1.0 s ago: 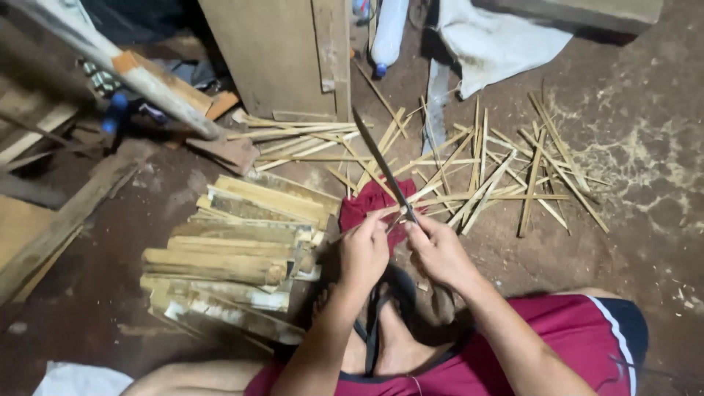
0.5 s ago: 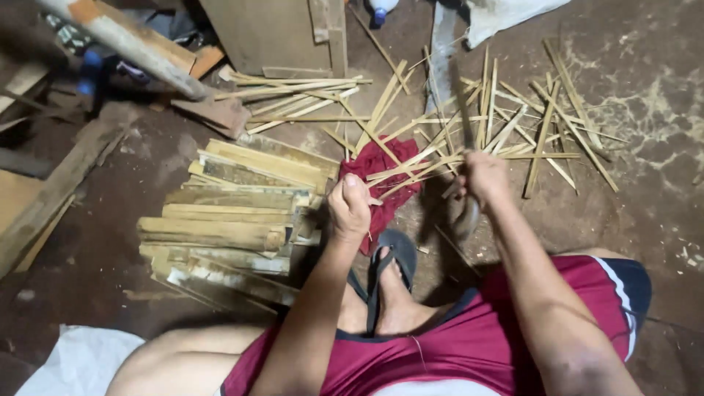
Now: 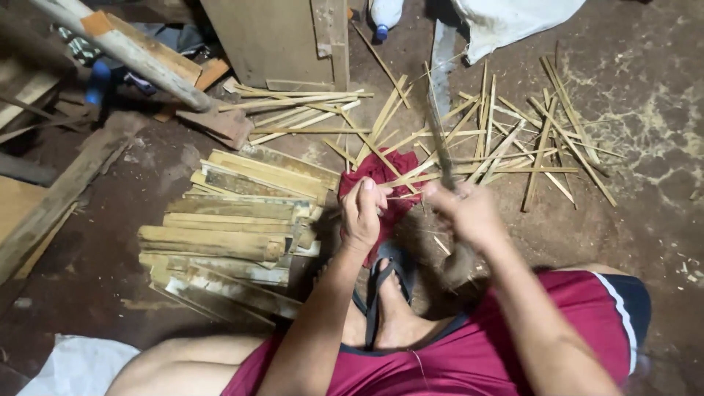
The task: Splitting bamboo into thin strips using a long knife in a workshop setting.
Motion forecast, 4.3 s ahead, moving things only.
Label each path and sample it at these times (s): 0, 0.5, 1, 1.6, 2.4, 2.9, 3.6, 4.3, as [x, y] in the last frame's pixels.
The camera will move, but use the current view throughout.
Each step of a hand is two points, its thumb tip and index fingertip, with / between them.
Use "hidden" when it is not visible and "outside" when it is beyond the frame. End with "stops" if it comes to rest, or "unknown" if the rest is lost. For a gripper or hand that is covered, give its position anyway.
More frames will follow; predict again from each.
long knife with wooden handle: [445, 171] [433, 171] [500, 169] [428, 183] [422, 182] [423, 176] [447, 171] [461, 167]
bamboo strip: [389, 198] [386, 195] [375, 210] [411, 189] [414, 197] [418, 194] [429, 190] [426, 194]
left hand: [366, 181]/[377, 209] [367, 187]/[370, 217] [358, 186]/[364, 215] [411, 195]/[415, 182] [410, 204]/[423, 190] [415, 202]/[430, 186] [412, 186]/[411, 194] [312, 154]/[318, 170]
right hand: [428, 187]/[438, 198] [409, 193]/[413, 189] [484, 162]/[489, 166] [447, 196]/[431, 216] [427, 211]/[420, 184] [432, 210]/[421, 188] [450, 185]/[452, 185] [460, 184]/[466, 180]

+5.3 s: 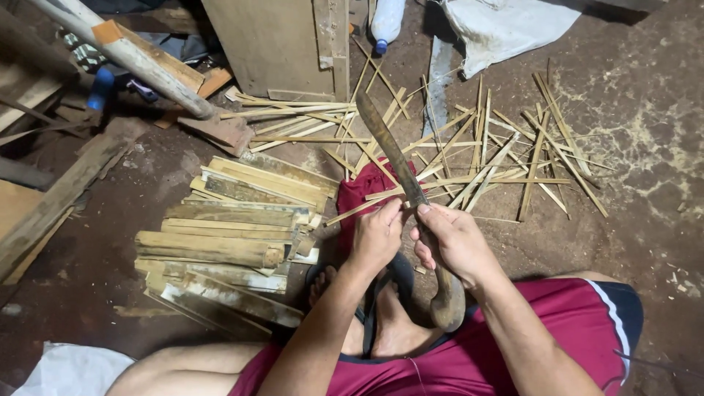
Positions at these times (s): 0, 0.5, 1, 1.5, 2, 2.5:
long knife with wooden handle: [415, 198] [412, 190] [413, 178] [496, 168] [535, 163] [424, 215]
bamboo strip: [405, 207] [403, 208] [406, 200] [384, 207] [365, 198] [329, 178]
left hand: [398, 216]/[403, 203] [397, 215]/[410, 196] [411, 180]/[399, 162] [370, 172]/[385, 198] [374, 189]/[368, 195] [321, 173]/[316, 170]
right hand: [424, 207]/[415, 230] [416, 216]/[399, 218] [420, 196]/[410, 205] [494, 172]/[488, 180] [523, 178]/[522, 183] [419, 227]/[415, 229]

